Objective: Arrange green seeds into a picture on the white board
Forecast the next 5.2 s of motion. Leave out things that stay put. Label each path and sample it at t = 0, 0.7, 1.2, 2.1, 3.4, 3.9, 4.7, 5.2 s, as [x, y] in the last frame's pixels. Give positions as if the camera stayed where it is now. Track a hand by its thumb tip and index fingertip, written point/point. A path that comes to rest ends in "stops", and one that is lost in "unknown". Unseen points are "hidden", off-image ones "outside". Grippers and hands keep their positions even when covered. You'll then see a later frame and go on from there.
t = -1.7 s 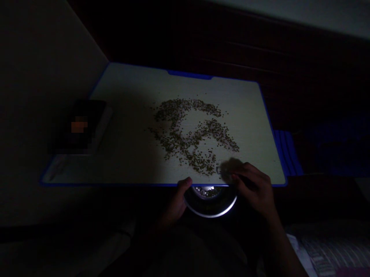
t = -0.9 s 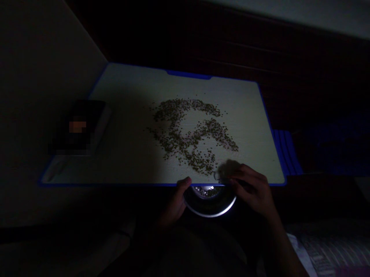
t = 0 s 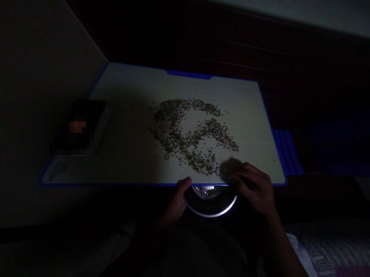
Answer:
small metal spoon: [225, 173] [227, 169] [225, 171] [223, 177] [225, 170] [227, 165] [223, 168] [223, 171]
right hand: [234, 178]/[230, 177] [233, 174]/[230, 173] [232, 176]/[228, 175] [231, 181]/[227, 180] [232, 176]/[228, 173] [232, 171]/[228, 168] [229, 174]/[225, 171] [229, 177]/[225, 173]

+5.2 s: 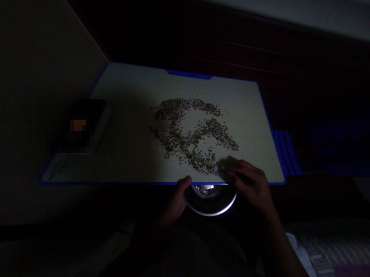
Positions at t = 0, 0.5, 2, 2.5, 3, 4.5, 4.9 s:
small metal spoon: [223, 170] [222, 175] [221, 170] [220, 176] [219, 179] [223, 164] [225, 167]
right hand: [229, 176]/[225, 172] [228, 178]/[224, 177] [228, 175]/[224, 173] [226, 180]/[223, 179] [227, 183]/[222, 182] [229, 170]/[225, 168] [229, 173]/[225, 171]

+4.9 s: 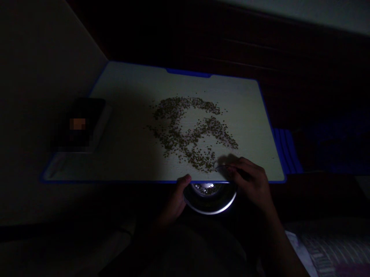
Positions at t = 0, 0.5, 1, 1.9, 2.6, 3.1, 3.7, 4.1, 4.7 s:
small metal spoon: [224, 165] [223, 168] [221, 172] [221, 174] [223, 167] [223, 170] [223, 173] [223, 175] [220, 173]
right hand: [229, 171]/[225, 169] [230, 172]/[227, 173] [227, 177]/[223, 176] [228, 178]/[224, 177] [228, 173]/[224, 170] [229, 175]/[226, 173] [229, 177]/[226, 177] [228, 179]/[225, 179] [226, 178]/[221, 175]

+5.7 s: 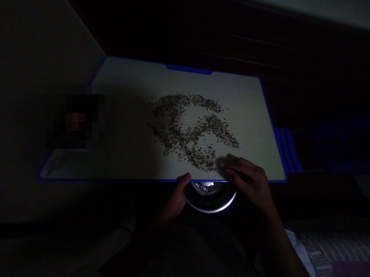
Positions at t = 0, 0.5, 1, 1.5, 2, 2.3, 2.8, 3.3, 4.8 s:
small metal spoon: [222, 168] [223, 166] [222, 170] [221, 171] [224, 162] [224, 166] [222, 170] [220, 174] [215, 178]
right hand: [227, 173]/[222, 168] [228, 173]/[223, 168] [228, 175]/[224, 173] [227, 176]/[221, 171] [230, 170]/[225, 166] [228, 173]/[223, 168] [227, 175]/[222, 170] [226, 178]/[221, 174] [222, 185]/[215, 177]

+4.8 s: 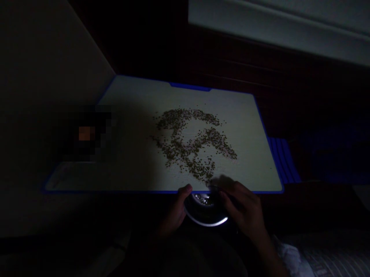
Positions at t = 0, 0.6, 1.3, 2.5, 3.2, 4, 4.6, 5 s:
small metal spoon: [215, 189] [225, 177] [225, 163] [218, 183] [217, 185] [218, 187] [219, 178] [219, 176]
right hand: [222, 196]/[216, 188] [230, 182]/[225, 180] [238, 172]/[233, 168] [225, 187]/[220, 186] [223, 192]/[219, 191] [224, 191]/[221, 189] [222, 182]/[218, 180] [222, 183]/[217, 181]

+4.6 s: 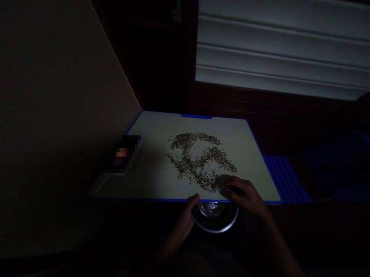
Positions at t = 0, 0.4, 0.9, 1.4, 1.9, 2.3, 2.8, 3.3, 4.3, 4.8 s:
small metal spoon: [223, 187] [222, 187] [222, 189] [222, 193] [221, 195] [219, 188] [219, 186] [220, 190] [222, 192] [221, 193]
right hand: [225, 191]/[222, 190] [225, 192]/[222, 191] [227, 193]/[224, 193] [229, 196]/[225, 196] [229, 197]/[225, 198] [226, 192]/[222, 190] [225, 192]/[220, 190] [227, 193]/[222, 192] [227, 195]/[222, 195] [226, 196]/[222, 196]

